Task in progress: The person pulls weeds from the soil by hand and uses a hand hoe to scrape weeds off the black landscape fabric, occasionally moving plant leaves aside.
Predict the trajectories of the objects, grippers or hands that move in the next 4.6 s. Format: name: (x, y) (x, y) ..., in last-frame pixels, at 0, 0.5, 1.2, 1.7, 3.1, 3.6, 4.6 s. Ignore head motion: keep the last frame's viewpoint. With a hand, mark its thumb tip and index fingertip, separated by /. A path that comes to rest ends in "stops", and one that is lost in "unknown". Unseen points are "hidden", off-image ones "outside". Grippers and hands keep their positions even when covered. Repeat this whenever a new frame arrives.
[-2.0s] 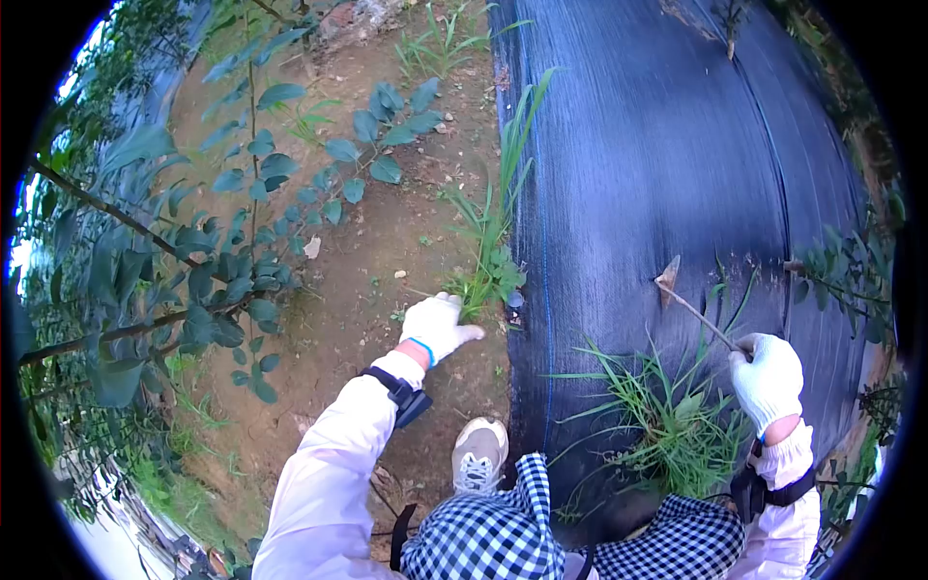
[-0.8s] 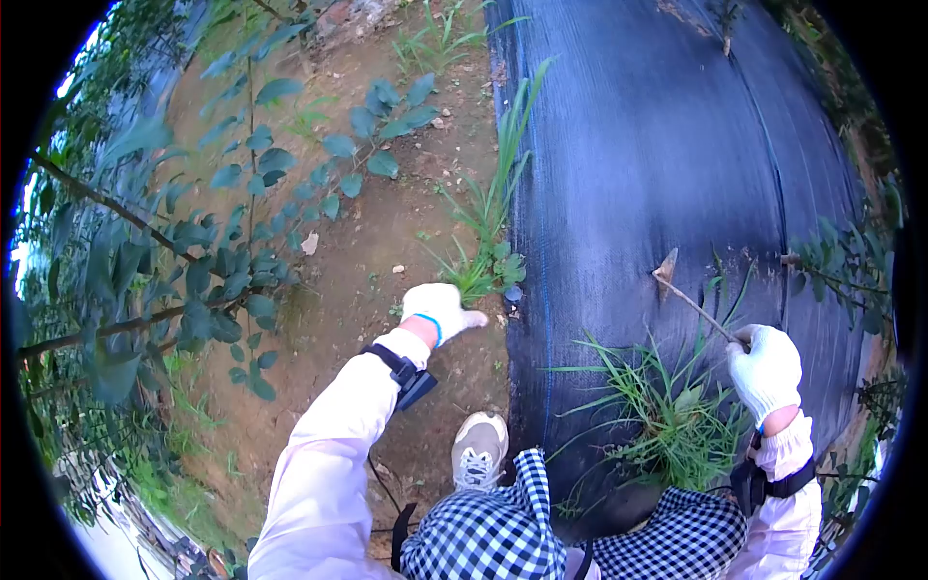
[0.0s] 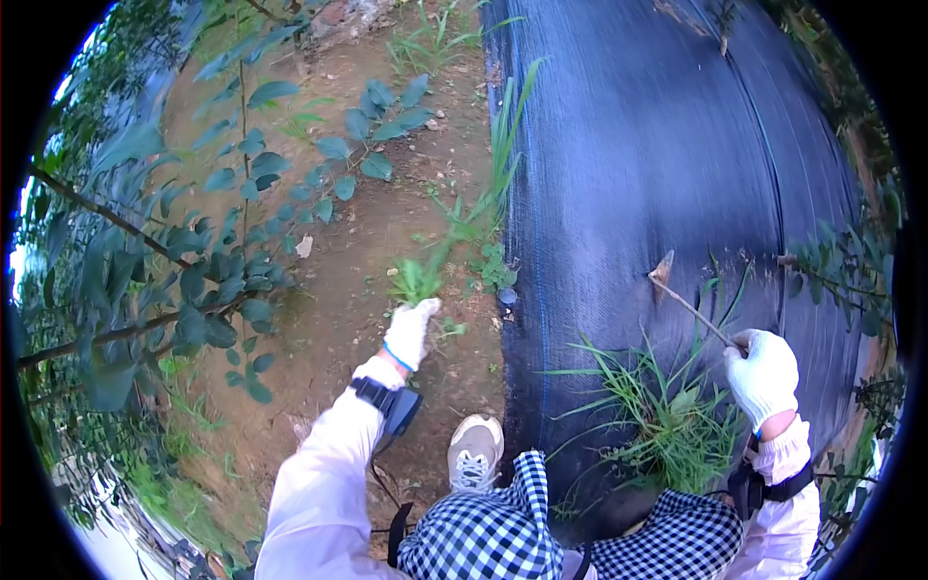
small metal hand hoe: (693, 310) (694, 311) (692, 312) (689, 311) (688, 310) (692, 309) (854, 335)
bunch of short green weeds: (418, 278) (474, 269) (584, 394) hidden hidden hidden hidden
tall long-bladed grass weed: (505, 152) (505, 152) (505, 152) (505, 152) (505, 152) (479, 213) (512, 190)
left hand: (438, 304)/(441, 304) (473, 310)/(456, 310) (550, 443)/(560, 392) (402, 318)/(396, 313) (421, 321)/(416, 303) (465, 259)/(466, 253) (480, 259)/(469, 242)
right hand: (737, 348)/(739, 345) (736, 349)/(739, 346) (735, 346)/(737, 343) (734, 348)/(737, 343) (735, 348)/(737, 345) (735, 348)/(738, 345) (867, 434)/(864, 423)

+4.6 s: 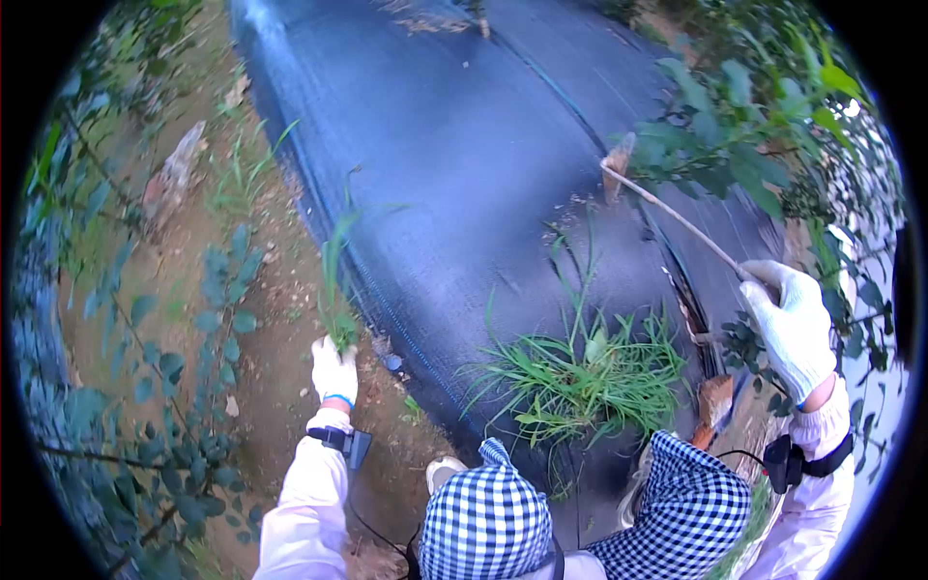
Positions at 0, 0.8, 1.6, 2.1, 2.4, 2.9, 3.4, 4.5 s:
small metal hand hoe: (679, 219) (337, 142) (411, 45) (415, 63) (393, 60) (390, 60) (400, 66) (383, 59)
bunch of broad-bladed grass weeds: (170, 307) (170, 307) (170, 307) (170, 307) (170, 307) (163, 316) (146, 304) (162, 248)
left hand: (352, 349)/(338, 340) (379, 351)/(368, 331) (185, 303)/(176, 307) (237, 313)/(242, 330) (191, 312)/(186, 328) (188, 321)/(179, 332) (162, 317)/(155, 328) (174, 268)/(171, 272)
right hand: (753, 286)/(747, 275) (409, 168)/(424, 168) (447, 47)/(452, 58) (447, 50)/(455, 55) (421, 39)/(430, 42) (418, 35)/(425, 35) (432, 39)/(435, 37) (409, 35)/(418, 37)

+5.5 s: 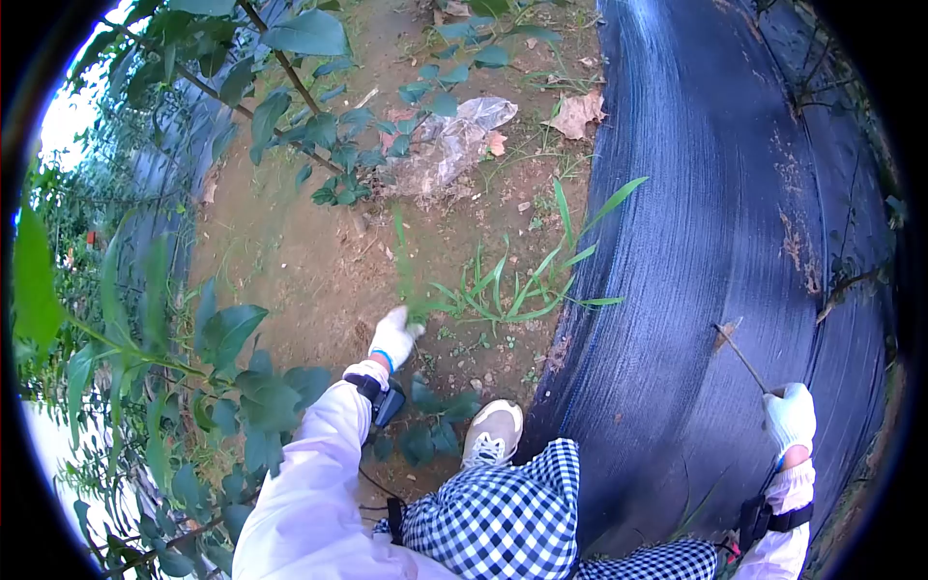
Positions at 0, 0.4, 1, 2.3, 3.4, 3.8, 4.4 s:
small metal hand hoe: (744, 361) (745, 362) (743, 359) (743, 361) (747, 359) (747, 360) (824, 359)
bunch of broad-bladed grass weeds: (413, 293) (461, 287) (519, 299) (455, 322) (584, 213) (498, 164) (480, 189)
left hand: (420, 325)/(420, 308) (451, 318)/(445, 299) (491, 308)/(488, 306) (426, 343)/(430, 330) (549, 220)/(551, 200) (485, 192)/(477, 178) (457, 210)/(449, 183)
right hand: (769, 400)/(774, 403) (769, 399)/(773, 402) (770, 400)/(774, 404) (773, 398)/(774, 401) (773, 401)/(776, 404) (770, 402)/(773, 404) (846, 415)/(847, 416)

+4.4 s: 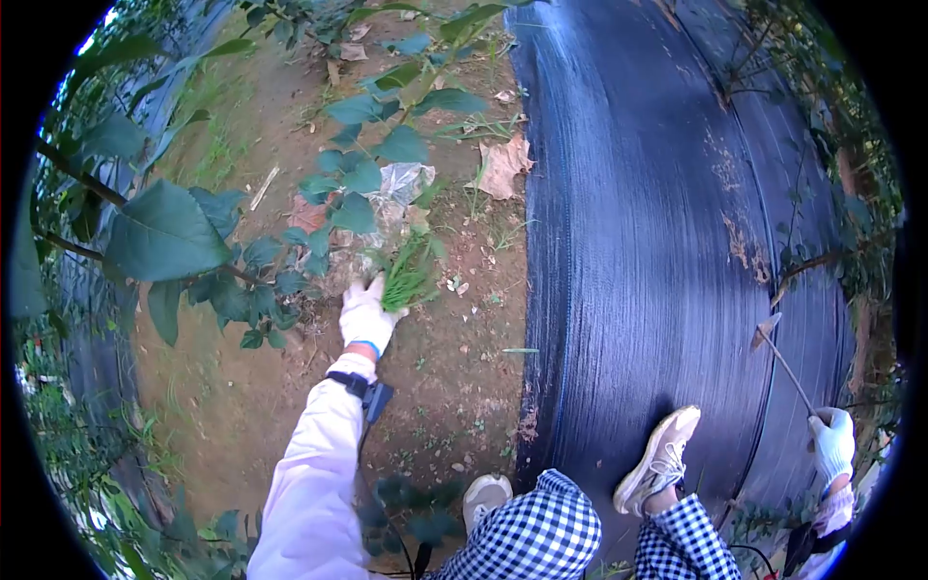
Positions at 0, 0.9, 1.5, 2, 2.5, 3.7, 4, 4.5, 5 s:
small metal hand hoe: (787, 373) (725, 344) (752, 313) (762, 296) (736, 291) (719, 162) (702, 159) (688, 146) (681, 138)
bunch of broad-bladed grass weeds: (410, 271) (523, 242) (470, 177) (709, 331) stops
large dry brown leaf: (502, 165) (502, 165) (502, 165) (502, 165) (502, 165) (502, 165) (515, 187) (415, 199) (417, 188)
left hand: (393, 308)/(378, 279) (498, 258)/(494, 237) (506, 204)/(496, 193) (458, 228)/(444, 213) (441, 223)/(438, 217) (530, 129)/(524, 124) (530, 152)/(517, 153) (417, 137)/(407, 138) (442, 119)/(437, 115)
right hand: (814, 419)/(816, 417) (757, 400)/(753, 397) (780, 382)/(778, 375) (783, 369)/(778, 363) (767, 349)/(763, 343) (744, 203)/(744, 211) (722, 198)/(723, 209) (708, 183)/(709, 195) (704, 173)/(705, 185)

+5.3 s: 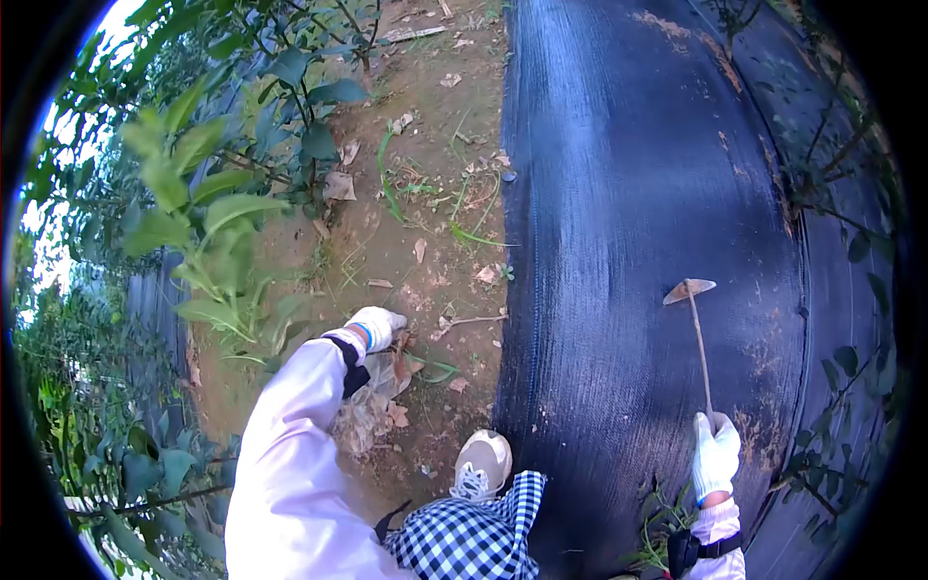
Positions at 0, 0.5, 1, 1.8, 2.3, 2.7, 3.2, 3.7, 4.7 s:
small metal hand hoe: (700, 352) (713, 333) (765, 299) (689, 246) (677, 236) (674, 235) (670, 234) (672, 238) (654, 234)
bunch of thin straggly grass weeds: (432, 368) (378, 335) (344, 300) (316, 301) (325, 281) (335, 270) (325, 269) (336, 285) (388, 213)
left hand: (391, 331)/(394, 326) (350, 317)/(344, 313) (319, 291)/(323, 285) (299, 291)/(287, 293) (309, 257)/(301, 256) (329, 252)/(324, 244) (322, 250)/(313, 248) (336, 283)/(333, 271) (399, 219)/(395, 210)
right hand: (704, 416)/(706, 419) (721, 406)/(722, 410) (786, 365)/(793, 366) (728, 301)/(731, 307) (698, 297)/(701, 307) (697, 297)/(701, 312) (688, 299)/(691, 311) (687, 302)/(691, 315) (678, 296)/(686, 304)

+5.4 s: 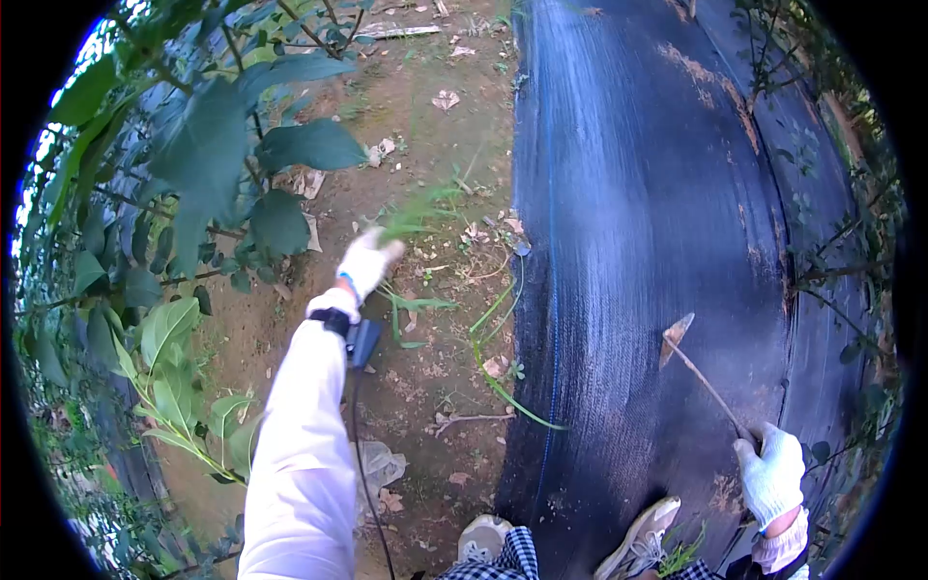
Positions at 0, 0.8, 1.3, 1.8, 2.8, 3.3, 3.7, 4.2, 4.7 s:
small metal hand hoe: (708, 386) (704, 335) (703, 341) (700, 342) (759, 284) (751, 338) (763, 276) (753, 235) (751, 240)
bunch of thin straggly grass weeds: (413, 239) (478, 261) (456, 299) (507, 342) (674, 374) stops
left hand: (398, 248)/(389, 235) (468, 290)/(472, 262) (442, 312)/(441, 278) (477, 351)/(484, 335) (501, 349)/(502, 327) (439, 400)/(443, 392) (424, 355)/(405, 301) (391, 275)/(370, 264) (376, 225)/(364, 218)
right hand: (748, 443)/(753, 435) (723, 404)/(724, 403) (720, 410)/(720, 409) (716, 412)/(718, 409) (769, 402)/(761, 390) (773, 406)/(772, 399) (775, 341)/(767, 344) (782, 291)/(773, 287) (795, 273)/(794, 275)

